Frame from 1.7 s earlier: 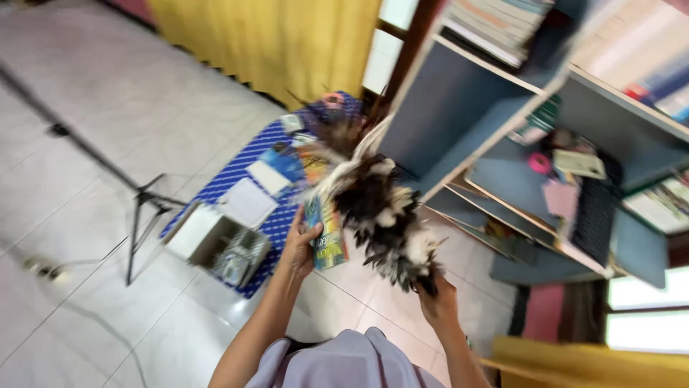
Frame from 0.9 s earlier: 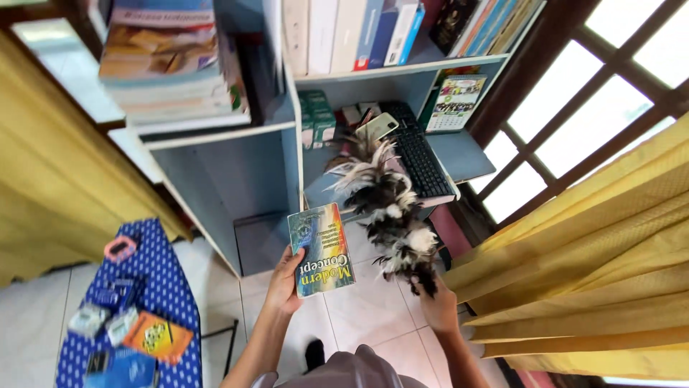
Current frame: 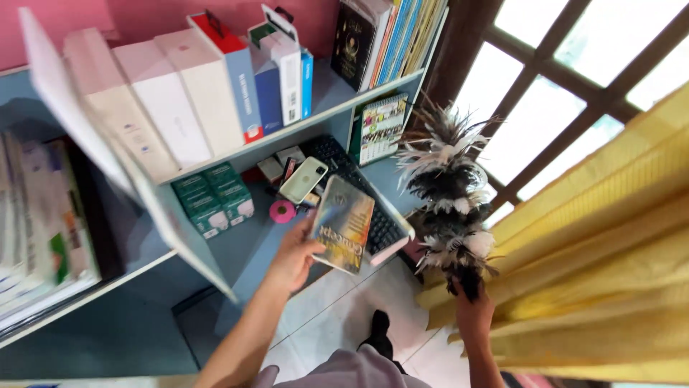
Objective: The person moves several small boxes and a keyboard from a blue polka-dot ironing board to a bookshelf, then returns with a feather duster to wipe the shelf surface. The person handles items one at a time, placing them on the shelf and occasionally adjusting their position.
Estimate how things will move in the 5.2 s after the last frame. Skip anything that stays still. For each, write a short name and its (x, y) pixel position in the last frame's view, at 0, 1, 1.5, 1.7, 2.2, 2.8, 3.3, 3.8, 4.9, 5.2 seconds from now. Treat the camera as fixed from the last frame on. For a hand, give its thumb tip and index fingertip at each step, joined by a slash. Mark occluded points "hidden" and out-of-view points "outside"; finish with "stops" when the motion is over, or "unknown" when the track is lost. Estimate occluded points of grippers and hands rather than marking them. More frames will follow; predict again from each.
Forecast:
black and white feather duster: (449, 199) (513, 131) (497, 129) (482, 133) (445, 141) (279, 238) outside outside outside outside
Modern Concept paperback book: (343, 224) (363, 55) (365, 54) (368, 56) (378, 56) hidden hidden hidden hidden hidden
left hand: (322, 248)/(323, 212) (351, 21)/(332, 25) (369, 86)/(346, 72) (369, 87)/(347, 73) (375, 135)/(357, 111) (289, 375)/(241, 373) outside outside outside outside
right hand: (457, 282)/(464, 278) (503, 210)/(506, 209) (492, 207)/(495, 207) (483, 211)/(487, 213) (463, 224)/(466, 220) (359, 297)/(361, 288) outside outside outside outside

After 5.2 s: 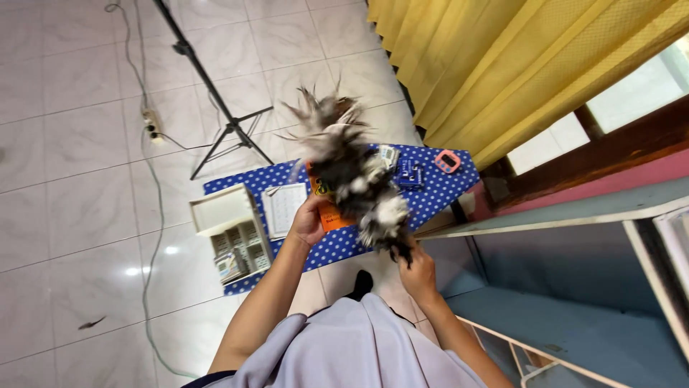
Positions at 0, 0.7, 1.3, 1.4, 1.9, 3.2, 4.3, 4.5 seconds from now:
black and white feather duster: (355, 178) (355, 196) (365, 257) (410, 243) (398, 272) (492, 292) (455, 299) (508, 303)
orange 365 book: (328, 199) (287, 219) (389, 254) (379, 297) (468, 320) (496, 385) (523, 387) (528, 387)
left hand: (316, 194)/(331, 180) (271, 207)/(297, 199) (341, 233)/(372, 225) (354, 242)/(388, 237) (390, 271)/(436, 269) (463, 365)/(445, 277) (461, 333)/(469, 292) (456, 345)/(470, 287)
right hand: (398, 250)/(400, 232) (377, 282)/(384, 277) (414, 344)/(425, 319) (432, 342)/(450, 323) (454, 373)/(464, 346) outside/(543, 384) outside outside

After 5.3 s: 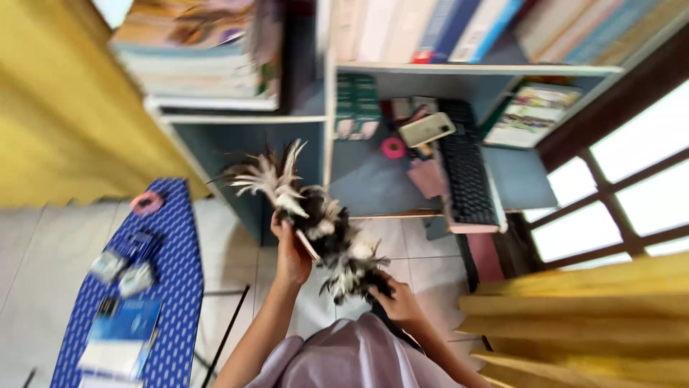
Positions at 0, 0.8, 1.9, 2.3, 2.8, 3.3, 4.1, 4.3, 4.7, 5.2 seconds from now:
black and white feather duster: (318, 228) (590, 141) (628, 121) (572, 125) (434, 143) (286, 207) (119, 244) (85, 237) (77, 223) (77, 229)
orange 365 book: (304, 239) (566, 65) outside outside stops
left hand: (287, 223)/(285, 209) (483, 102)/(487, 107) (532, 38)/outside (522, 71)/(529, 24) (408, 186)/(393, 155) (283, 312)/(236, 303) (173, 359)/(142, 367) (161, 338)/(143, 345) (176, 317)/(152, 345) (164, 326)/(157, 341)
right hand: (371, 288)/(372, 274) (557, 228)/(559, 226) (587, 205)/(583, 205) (564, 211)/(565, 206) (493, 208)/(501, 192) (370, 252)/(365, 243) (216, 252)/(224, 247) (180, 241)/(188, 238) (167, 221)/(179, 221) (164, 228)/(173, 225)

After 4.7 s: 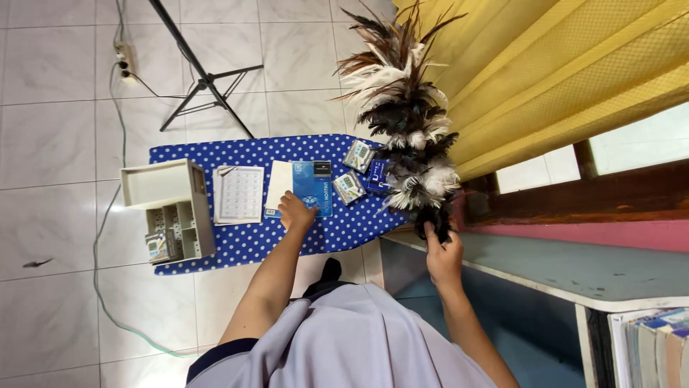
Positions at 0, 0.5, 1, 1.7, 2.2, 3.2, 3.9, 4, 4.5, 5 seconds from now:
black and white feather duster: (407, 129) (402, 133) (276, 204) (336, 185) (303, 243) (408, 376) outside outside outside outside
blue Nota Kontan receipt book: (312, 188) (307, 188) (280, 167) (229, 227) (242, 272) outside outside outside outside outside
left hand: (317, 210)/(289, 196) (307, 204)/(293, 196) (272, 204)/(267, 177) (225, 242)/(227, 209) (260, 262)/(274, 226) (405, 386)/(432, 376) outside/(429, 377) outside/(432, 382) outside outside
right hand: (427, 224)/(428, 232) (420, 227)/(423, 228) (351, 274)/(346, 245) (337, 278)/(341, 274) (330, 343)/(332, 339) outside outside outside outside outside

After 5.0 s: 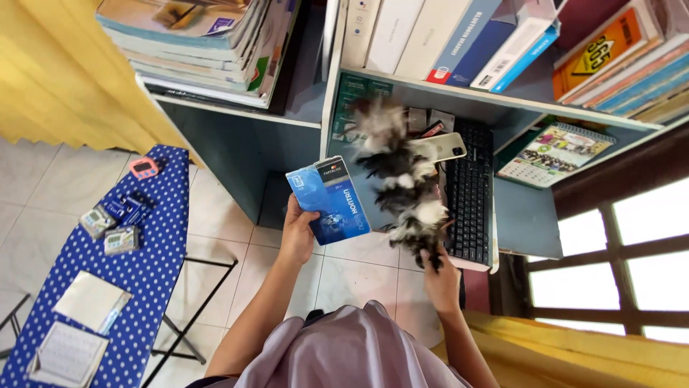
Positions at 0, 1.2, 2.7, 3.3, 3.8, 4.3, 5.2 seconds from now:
black and white feather duster: (401, 181) (419, 195) (628, 173) (654, 182) (650, 180) (642, 176) (447, 183)
blue Nota Kontan receipt book: (328, 200) (377, 198) (536, 110) outside (605, 2) (598, 8) (627, 38)
left hand: (316, 215)/(311, 190) (352, 174)/(386, 171) (523, 155)/(532, 137) (648, 17)/(600, 13) (576, 76)/(581, 15) (571, 76)/(569, 28) (423, 205)/(422, 176)
right hand: (423, 253)/(432, 244) (440, 281)/(450, 266) (595, 251)/(604, 243) (609, 263)/(608, 260) (610, 259)/(610, 256) (604, 256)/(606, 251) (506, 256)/(516, 238)

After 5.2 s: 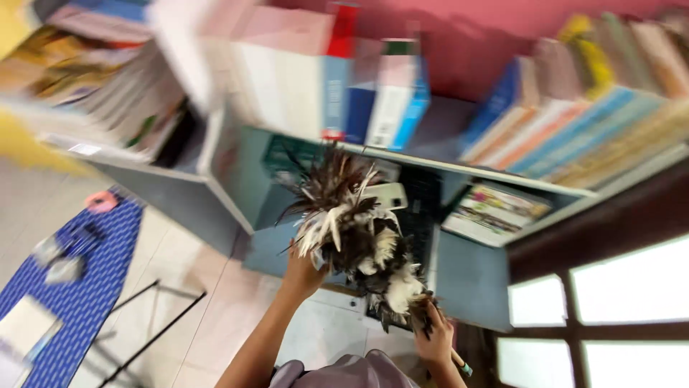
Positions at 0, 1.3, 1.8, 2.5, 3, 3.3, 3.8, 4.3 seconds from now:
black and white feather duster: (361, 239) outside outside outside outside outside outside outside
blue notebook with cream back: (29, 327) (29, 327) (29, 327) outside outside outside outside outside
left hand: (323, 261)/(319, 233) outside (52, 382)/outside (40, 387)/outside outside outside outside outside
right hand: (417, 319)/(427, 300) (67, 323)/(71, 305) (10, 299)/(11, 283) (44, 301)/(47, 285) (59, 334)/(43, 324) (56, 341)/(31, 336) (20, 376)/(21, 368) (3, 349)/outside

